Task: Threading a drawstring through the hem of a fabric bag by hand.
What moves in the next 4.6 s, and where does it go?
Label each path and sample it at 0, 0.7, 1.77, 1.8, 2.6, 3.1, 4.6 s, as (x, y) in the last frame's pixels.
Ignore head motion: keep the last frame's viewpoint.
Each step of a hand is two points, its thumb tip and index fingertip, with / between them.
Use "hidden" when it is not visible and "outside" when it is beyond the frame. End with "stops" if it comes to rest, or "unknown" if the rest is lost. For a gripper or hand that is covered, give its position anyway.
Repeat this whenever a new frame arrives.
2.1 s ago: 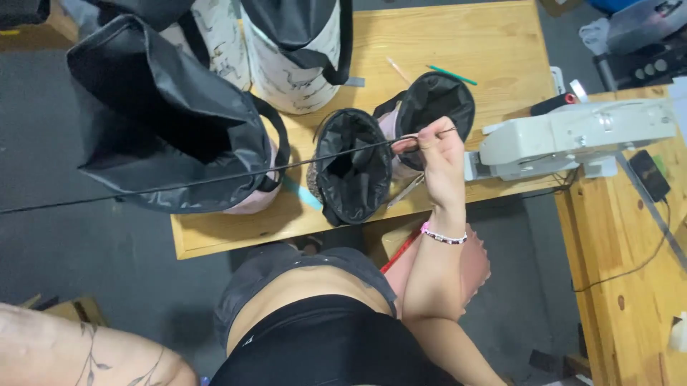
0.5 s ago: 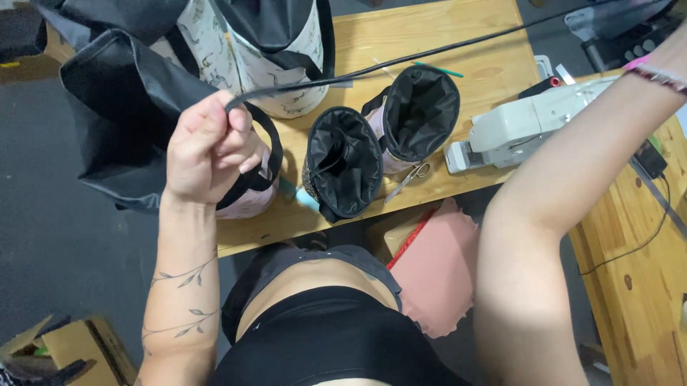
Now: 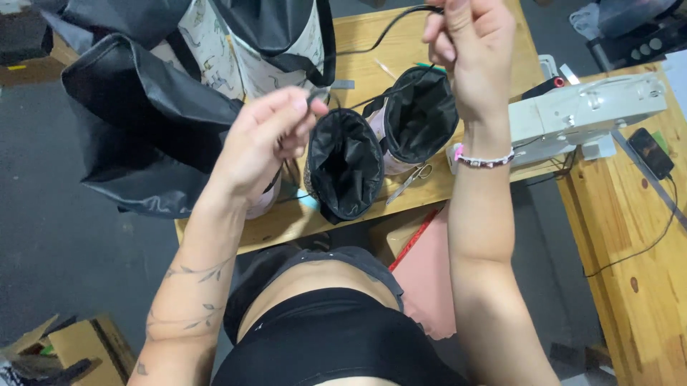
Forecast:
black drawstring cord: (370, 47) (348, 99) (255, 117) (253, 118) (331, 135) (285, 154) (273, 148)
left hand: (312, 107)/(331, 119) (296, 134)/(312, 149) outside/(25, 166) outside/(22, 165) (159, 195)/(175, 195) (281, 158)/(285, 150) (223, 153)/(248, 173)
right hand: outside/(433, 8) (404, 62)/(394, 65) (474, 92)/(470, 93) (479, 91)/(475, 92) (373, 102)/(371, 104) (289, 150)/(284, 150) (321, 147)/(313, 160)

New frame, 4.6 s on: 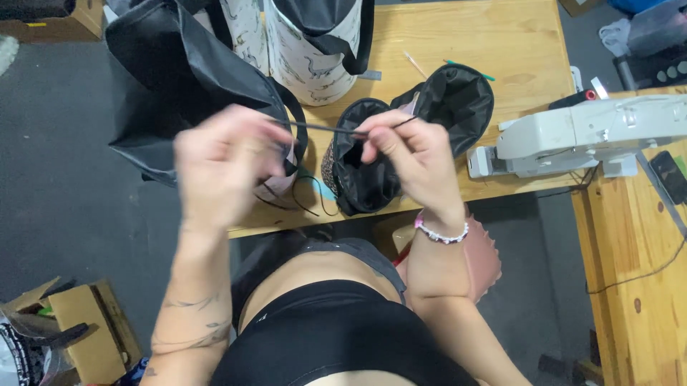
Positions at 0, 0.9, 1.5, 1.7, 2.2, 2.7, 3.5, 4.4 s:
black drawstring cord: (322, 128) (273, 119) (322, 168) (293, 147) (259, 191) (205, 72) (198, 79) (206, 94)
large pink bag with black fabric top: (199, 96) (199, 96) (199, 96) (199, 96) (187, 116) (131, 128) (121, 136) (138, 153)
right hand: (371, 131)/(359, 145) (515, 64)/(497, 65) (328, 101)/(347, 90) (344, 79)/(340, 79) (276, 62)/(287, 42) (212, 72)/(205, 69) (219, 66)/(204, 78) (221, 82)/(212, 96)

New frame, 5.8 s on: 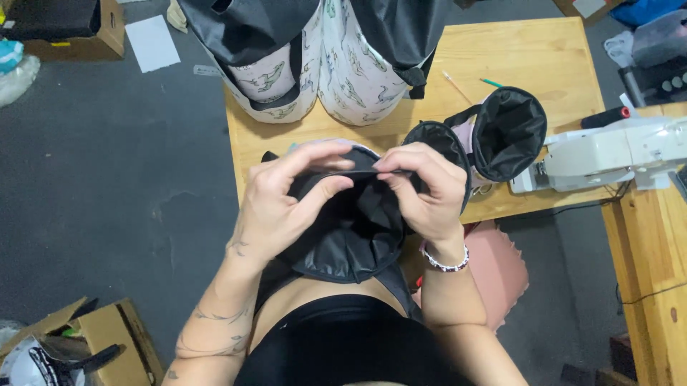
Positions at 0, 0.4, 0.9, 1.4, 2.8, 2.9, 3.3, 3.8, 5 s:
large pink bag with black fabric top: (338, 220) (354, 213) (350, 222) (349, 224) (353, 205) (351, 201) (314, 195) (288, 204) (332, 190)
left hand: (351, 171)/(356, 158) (362, 163)/(370, 165) (355, 175)/(356, 183) (346, 175)/(346, 182) (354, 160)/(353, 153) (336, 161)/(337, 142) (220, 124)/(264, 117) (156, 137)/(177, 130) (367, 138)/(371, 138)
right hand: (372, 171)/(373, 171) (381, 158)/(378, 164) (365, 180)/(367, 178) (371, 183)/(375, 183) (373, 154)/(367, 157) (377, 144)/(370, 147) (357, 131)/(359, 132) (406, 156)/(420, 156) (374, 138)/(401, 168)

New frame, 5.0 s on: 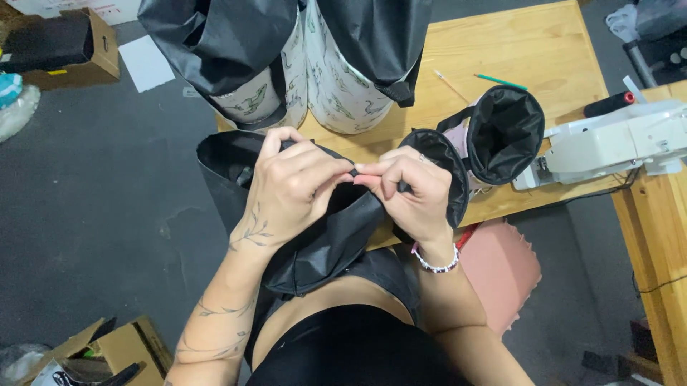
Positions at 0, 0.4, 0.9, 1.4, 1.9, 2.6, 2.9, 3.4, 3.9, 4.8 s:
left hand: (350, 168)/(353, 168) (350, 159)/(341, 166) (357, 168)/(350, 172) (331, 157)/(330, 155) (343, 150)/(343, 154) (331, 144)/(328, 150) (334, 153)/(329, 152) (333, 151)/(335, 152) (335, 148)/(327, 162) (317, 148)/(316, 145)
right hand: (356, 169)/(386, 198) (371, 175)/(376, 183) (378, 177)/(375, 170) (369, 162)/(367, 162) (355, 159)/(353, 156) (377, 168)/(376, 157) (361, 162)/(356, 159) (351, 158)/(348, 156) (362, 158)/(355, 156) (365, 151)/(356, 152)

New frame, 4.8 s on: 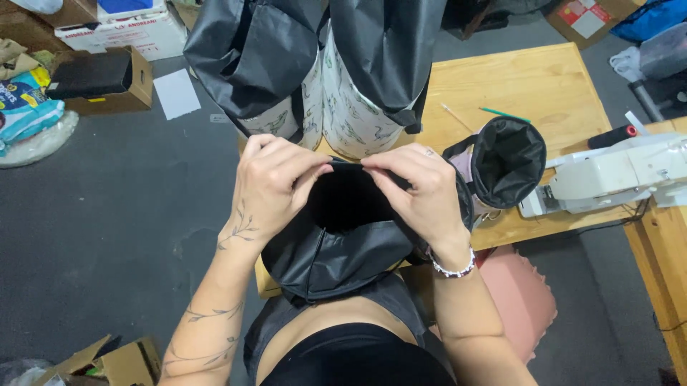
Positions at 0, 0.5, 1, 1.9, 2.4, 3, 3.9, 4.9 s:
large pink bag with black fabric top: (335, 231) (338, 235) (338, 231) (336, 223) (346, 229) (343, 229) (343, 235) (348, 239)
left hand: (328, 162)/(328, 159) (340, 164)/(345, 164) (332, 159)/(327, 169) (298, 143)/(293, 153) (333, 159)/(326, 157) (333, 161)/(322, 149) (346, 173)/(331, 153) (353, 185)/(349, 166)
right hand: (371, 165)/(363, 165) (361, 165)/(352, 167) (356, 168)/(350, 169) (401, 176)/(395, 173) (360, 159)/(352, 157) (365, 154)/(360, 154) (356, 177)/(352, 167) (358, 183)/(360, 160)

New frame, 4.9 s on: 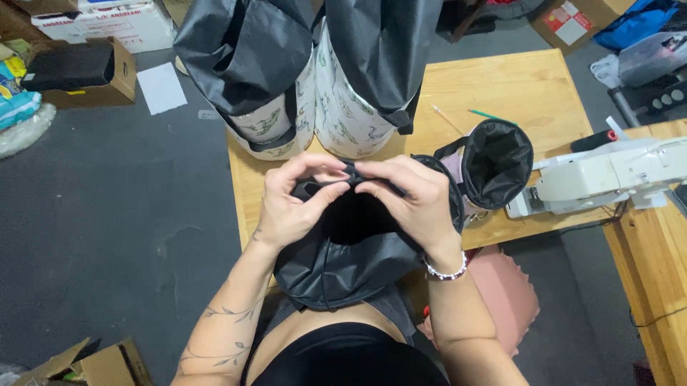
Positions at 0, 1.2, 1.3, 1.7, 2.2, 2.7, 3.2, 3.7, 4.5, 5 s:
black drawstring cord: hidden hidden hidden hidden hidden hidden hidden (343, 264) (338, 277) (335, 286)
large pink bag with black fabric top: (346, 241) (344, 246) (344, 246) (342, 244) (351, 246) (349, 236) (334, 225) (348, 239) (359, 218) (365, 199)
left hand: (351, 187)/(347, 169) (352, 198)/(347, 181) (354, 197)/(349, 177) (340, 192)/(337, 181) (355, 196)/(352, 187) (329, 177)/(328, 180) (273, 153)/(276, 161) (329, 181)/(326, 184) (360, 247)/(356, 225) (332, 156)/(314, 130)
right hand: (357, 186)/(359, 163) (364, 194)/(361, 195) (365, 192)/(361, 194) (369, 186)/(362, 192) (361, 191)/(354, 190) (379, 200)/(373, 198) (415, 206)/(412, 203) (349, 190)/(343, 182) (377, 144)/(377, 141) (426, 157)/(425, 156)

